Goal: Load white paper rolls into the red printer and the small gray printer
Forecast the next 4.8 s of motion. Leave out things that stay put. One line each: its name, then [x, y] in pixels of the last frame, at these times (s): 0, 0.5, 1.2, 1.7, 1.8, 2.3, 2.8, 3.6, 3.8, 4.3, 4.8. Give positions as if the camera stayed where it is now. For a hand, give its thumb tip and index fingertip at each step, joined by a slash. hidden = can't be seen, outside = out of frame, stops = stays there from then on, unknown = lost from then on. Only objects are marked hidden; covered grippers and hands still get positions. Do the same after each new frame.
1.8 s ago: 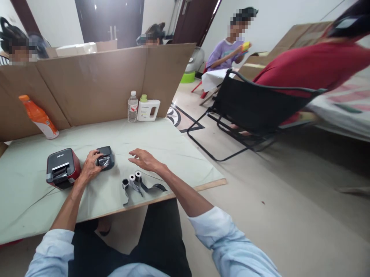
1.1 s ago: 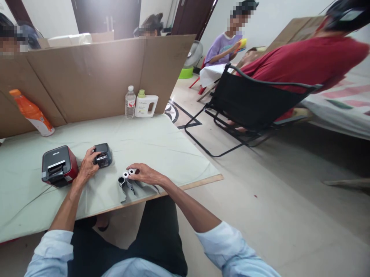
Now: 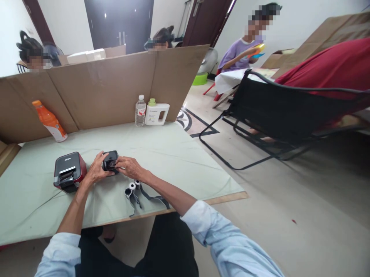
left hand: [113, 173]/[110, 155] [112, 173]/[109, 155] [113, 172]/[109, 160] [111, 173]/[103, 160] [109, 173]/[104, 161] [103, 163]/[103, 156] [105, 165]/[103, 154] [103, 170]/[108, 164] [103, 169]/[108, 166] [104, 162]/[104, 164] [105, 162]/[104, 162]

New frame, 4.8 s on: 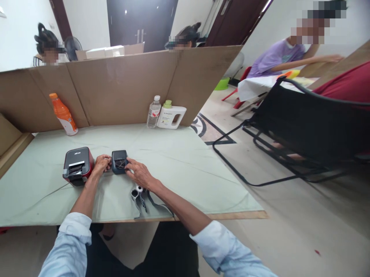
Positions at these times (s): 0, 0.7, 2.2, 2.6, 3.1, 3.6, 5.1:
left hand: [112, 158]/[111, 159] [112, 159]/[111, 159] [111, 160]/[111, 160] [112, 160]/[111, 159] [111, 160]/[111, 160] [112, 160]/[111, 159] [113, 160]/[114, 151]

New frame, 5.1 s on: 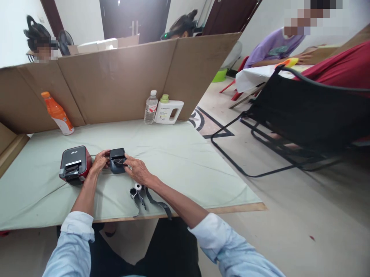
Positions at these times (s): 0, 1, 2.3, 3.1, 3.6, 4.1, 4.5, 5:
paper roll with dark tail: hidden [118, 155] [129, 152] [143, 160] [148, 165] stops
left hand: [110, 159]/[111, 150] [112, 160]/[114, 151] [127, 158]/[129, 156] [143, 163]/[148, 162] [145, 169]/[154, 161] [136, 170]/[140, 162] [131, 187]/[131, 183] [123, 188]/[127, 187]
right hand: [125, 167]/[121, 167] [125, 161]/[121, 160] [135, 136]/[134, 140] [157, 162]/[156, 162] [170, 180]/[168, 177] [171, 179]/[169, 175] [162, 185]/[158, 182] [157, 187]/[151, 186]

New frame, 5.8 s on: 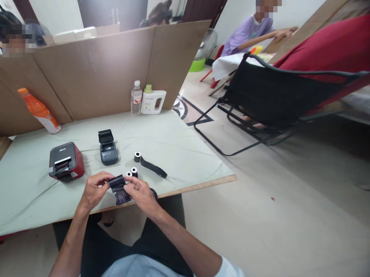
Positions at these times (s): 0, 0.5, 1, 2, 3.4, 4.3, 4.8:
paper roll with dark tail: [117, 182] [110, 162] [107, 147] hidden hidden hidden hidden
left hand: [112, 181]/[115, 179] [102, 160]/[108, 159] [100, 145]/[106, 144] [108, 149]/[112, 148] [102, 161]/[107, 147] [107, 167]/[105, 147] [107, 166]/[105, 146]
right hand: [121, 185]/[120, 180] [115, 171]/[113, 163] [112, 155]/[108, 153] [111, 159]/[106, 156] [111, 161]/[112, 162] [126, 152]/[124, 146] [138, 160]/[135, 157]

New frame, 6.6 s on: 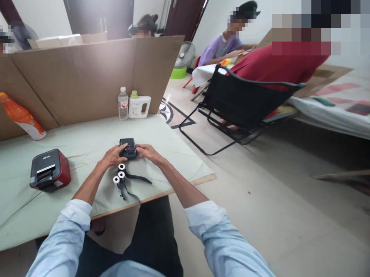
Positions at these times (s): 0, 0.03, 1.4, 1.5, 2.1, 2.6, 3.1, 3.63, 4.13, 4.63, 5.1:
red and black printer: [50, 171] [50, 171] [50, 171] [50, 171] [50, 171] [50, 171] [49, 176] [81, 161] [91, 161] stops
paper roll with dark tail: [116, 181] [116, 181] [101, 187] [102, 187] [98, 188] [98, 191] stops
paper roll with dark tail: [121, 176] [121, 176] [107, 185] [108, 185] [105, 186] [105, 189] stops
paper roll with dark tail: [121, 168] [121, 168] [110, 177] [110, 178] [111, 181] [112, 184] stops
left hand: [124, 159]/[126, 144] [123, 158]/[125, 145] [106, 192]/[109, 175] [107, 191]/[110, 177] [102, 191]/[108, 185] [98, 196]/[101, 181] [42, 184]/[36, 179] [82, 175]/[76, 163] [89, 178]/[82, 162] [89, 180]/[81, 167] [88, 179]/[81, 167]
right hand: [135, 149]/[132, 148] [136, 150]/[133, 149] [111, 184]/[108, 176] [111, 184]/[108, 177] [112, 185]/[111, 182] [113, 187]/[112, 181] [60, 188]/[60, 172] [87, 172]/[82, 162] [101, 171]/[98, 157] [102, 174]/[100, 161] [101, 174]/[99, 161]

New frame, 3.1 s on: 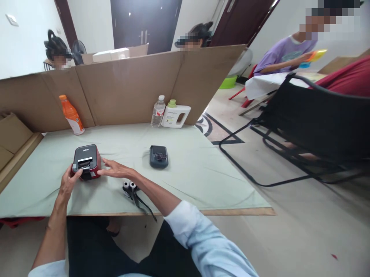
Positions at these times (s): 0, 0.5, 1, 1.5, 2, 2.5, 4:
red and black printer: [87, 162] [115, 155] [122, 158] stops
left hand: [82, 168]/[76, 163] [115, 168]/[110, 156] [119, 173]/[114, 157] [117, 175]/[111, 161] [117, 174]/[111, 161] [113, 171]/[110, 159] [116, 170]/[115, 160]
right hand: [96, 174]/[95, 161] [121, 166]/[116, 156] [131, 169]/[129, 155] [130, 171]/[130, 159] [130, 171]/[129, 159] unknown

